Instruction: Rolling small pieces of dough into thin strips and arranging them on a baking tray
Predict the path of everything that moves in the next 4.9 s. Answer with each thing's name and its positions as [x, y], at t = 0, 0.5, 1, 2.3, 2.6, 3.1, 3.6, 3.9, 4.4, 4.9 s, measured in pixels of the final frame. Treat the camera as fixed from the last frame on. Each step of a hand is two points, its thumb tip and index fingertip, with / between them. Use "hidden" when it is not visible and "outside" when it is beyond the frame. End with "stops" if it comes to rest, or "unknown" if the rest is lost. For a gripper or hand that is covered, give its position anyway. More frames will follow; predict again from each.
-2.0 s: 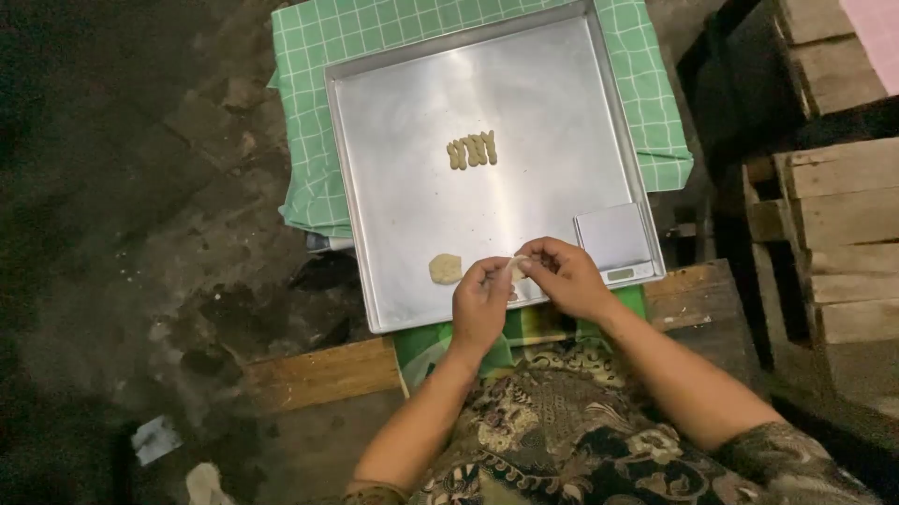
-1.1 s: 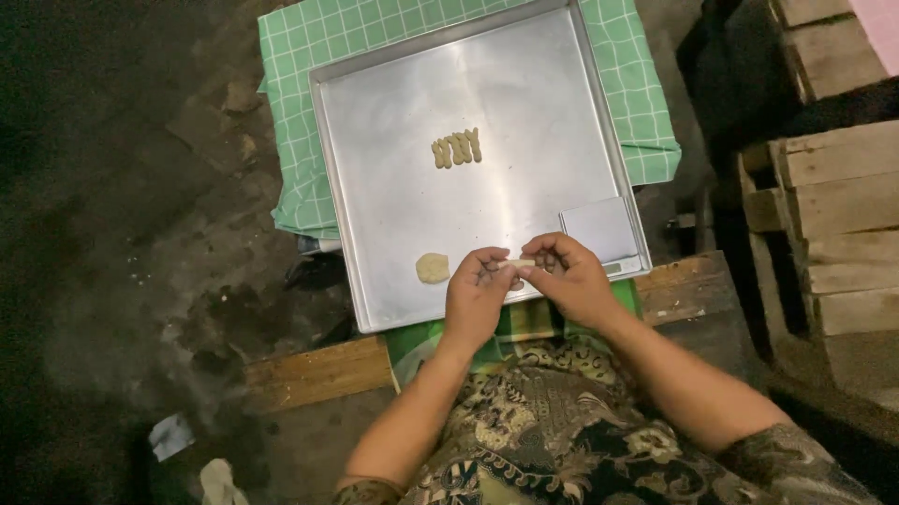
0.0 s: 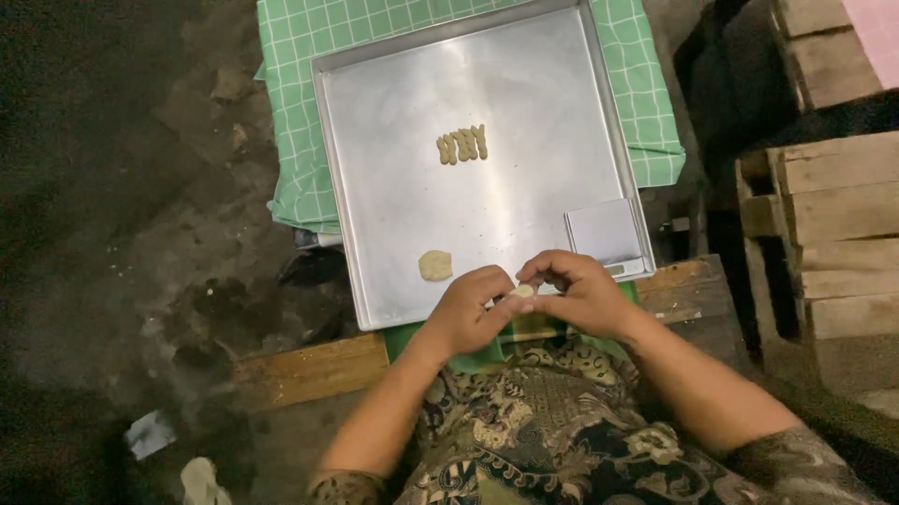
small pale dough piece: [523, 290] [523, 284] [530, 286] [515, 280] [515, 279] [526, 279] [520, 280] [513, 278] [509, 277] [524, 275]
left hand: [523, 293]/[513, 306] [523, 284]/[510, 308] [518, 272]/[514, 298] [503, 276]/[501, 301] [500, 274]/[501, 296] [510, 271]/[515, 291] [518, 273]/[506, 292] [497, 277]/[501, 293] [497, 273]/[487, 292] [527, 273]/[518, 286]
right hand: [519, 307]/[520, 277] [524, 283]/[521, 275] [533, 283]/[531, 268] [522, 280]/[521, 261] [524, 281]/[514, 252] [536, 277]/[531, 261] [533, 273]/[524, 265] [522, 277]/[519, 259] [518, 279]/[518, 250] [540, 267]/[524, 260]

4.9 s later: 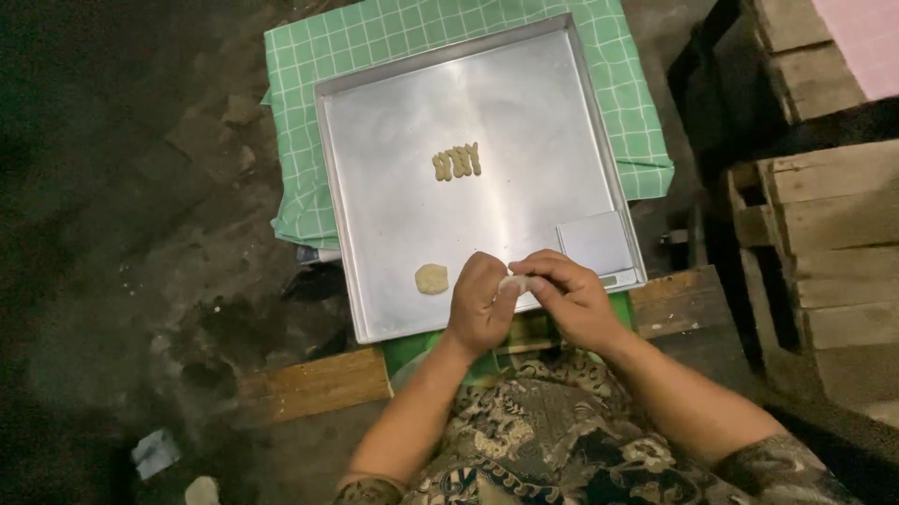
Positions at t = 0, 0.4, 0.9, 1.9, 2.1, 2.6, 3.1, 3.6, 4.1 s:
left hand: [517, 281]/[509, 295] [511, 275]/[505, 296] [494, 284]/[495, 299] [490, 284]/[488, 303] [485, 285]/[488, 303] [496, 290]/[495, 289] [492, 276]/[488, 292] [500, 272]/[498, 271] [516, 278]/[505, 266]
right hand: [530, 275]/[514, 269] [530, 278]/[517, 264] [521, 286]/[526, 265] [508, 294]/[508, 256] [511, 283]/[507, 278] [512, 283]/[514, 288] [504, 285]/[504, 274] [514, 268]/[512, 267] [519, 261]/[522, 270]

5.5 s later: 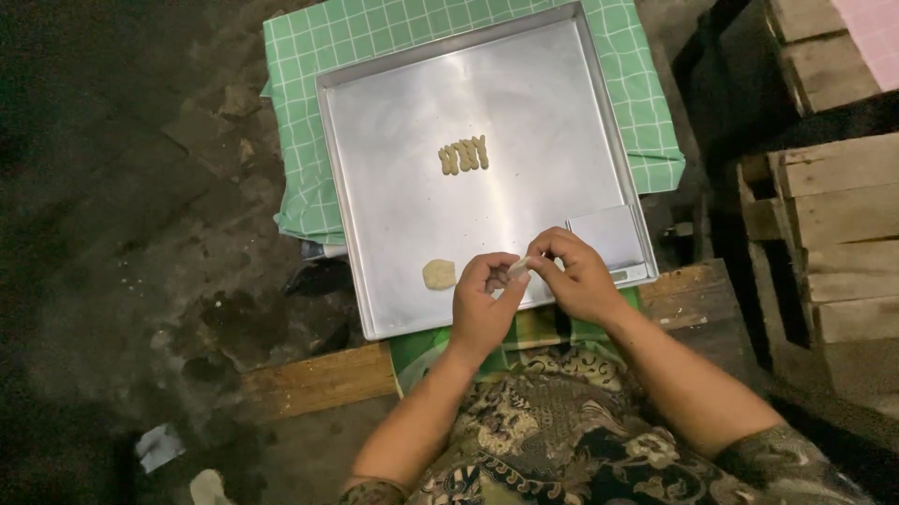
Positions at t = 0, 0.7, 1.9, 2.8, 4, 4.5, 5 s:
right hand: [528, 257]/[529, 263] [523, 261]/[524, 265] [530, 261]/[529, 255] [534, 255]/[524, 257] [525, 261]/[524, 260] [530, 257]/[525, 256] [532, 255]/[519, 241]

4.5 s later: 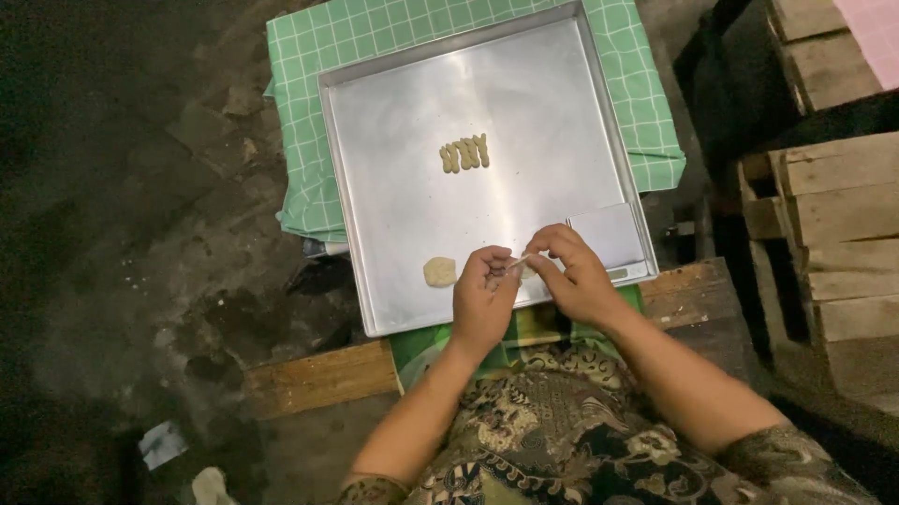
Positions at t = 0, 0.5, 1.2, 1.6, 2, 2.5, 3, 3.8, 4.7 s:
small pale dough piece: [521, 265] [519, 259] [524, 267] [511, 252] [523, 261] [536, 266] [523, 286] [517, 288] [522, 282]
left hand: [516, 271]/[505, 254] [510, 264]/[507, 254] [520, 273]/[516, 260] [507, 255]/[501, 246] [509, 268]/[515, 257] [519, 271]/[527, 261] [507, 282]/[517, 306] [497, 293]/[505, 304] [509, 275]/[507, 299]
right hand: [530, 256]/[525, 255] [532, 253]/[520, 240] [531, 274]/[532, 261] [523, 264]/[524, 250] [526, 266]/[531, 246] [537, 270]/[537, 255] [530, 277]/[527, 275] [527, 279]/[521, 277] [526, 281]/[514, 271]

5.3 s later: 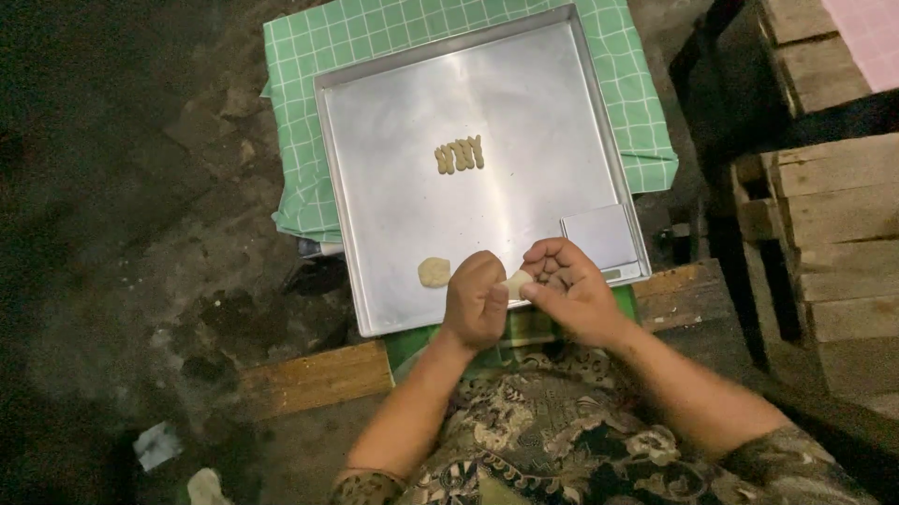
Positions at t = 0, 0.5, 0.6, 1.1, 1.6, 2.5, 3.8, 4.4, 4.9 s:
small pale dough piece: [515, 283] [520, 283] [515, 278] [516, 281] [520, 286] [517, 281] [522, 275] [517, 262] [514, 265]
left hand: [501, 278]/[497, 299] [510, 274]/[508, 299] [507, 272]/[507, 295] [504, 279]/[506, 295] [510, 274]/[510, 298] [505, 269]/[500, 297] [512, 272]/[509, 278] [510, 271]/[507, 264] [512, 268]/[506, 261]
right hand: [527, 287]/[531, 257] [522, 282]/[513, 270] [518, 288]/[516, 265] [525, 274]/[523, 262] [524, 280]/[516, 275] [524, 274]/[510, 259] [528, 264]/[525, 259] [524, 258]/[518, 240] [522, 258]/[519, 262]

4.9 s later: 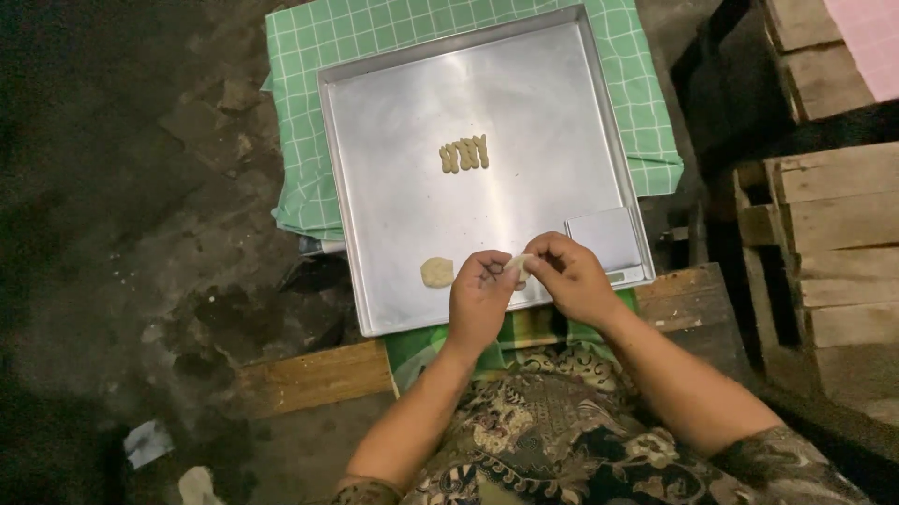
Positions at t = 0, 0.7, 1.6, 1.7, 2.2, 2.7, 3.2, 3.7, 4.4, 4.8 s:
right hand: [526, 258]/[523, 262] [531, 255]/[530, 262] [533, 249]/[522, 251] [530, 253]/[523, 255] [531, 254]/[527, 264] [541, 250]/[525, 242] [525, 261]/[522, 259] [535, 253]/[526, 257] [527, 265]/[529, 237] [535, 260]/[531, 251]

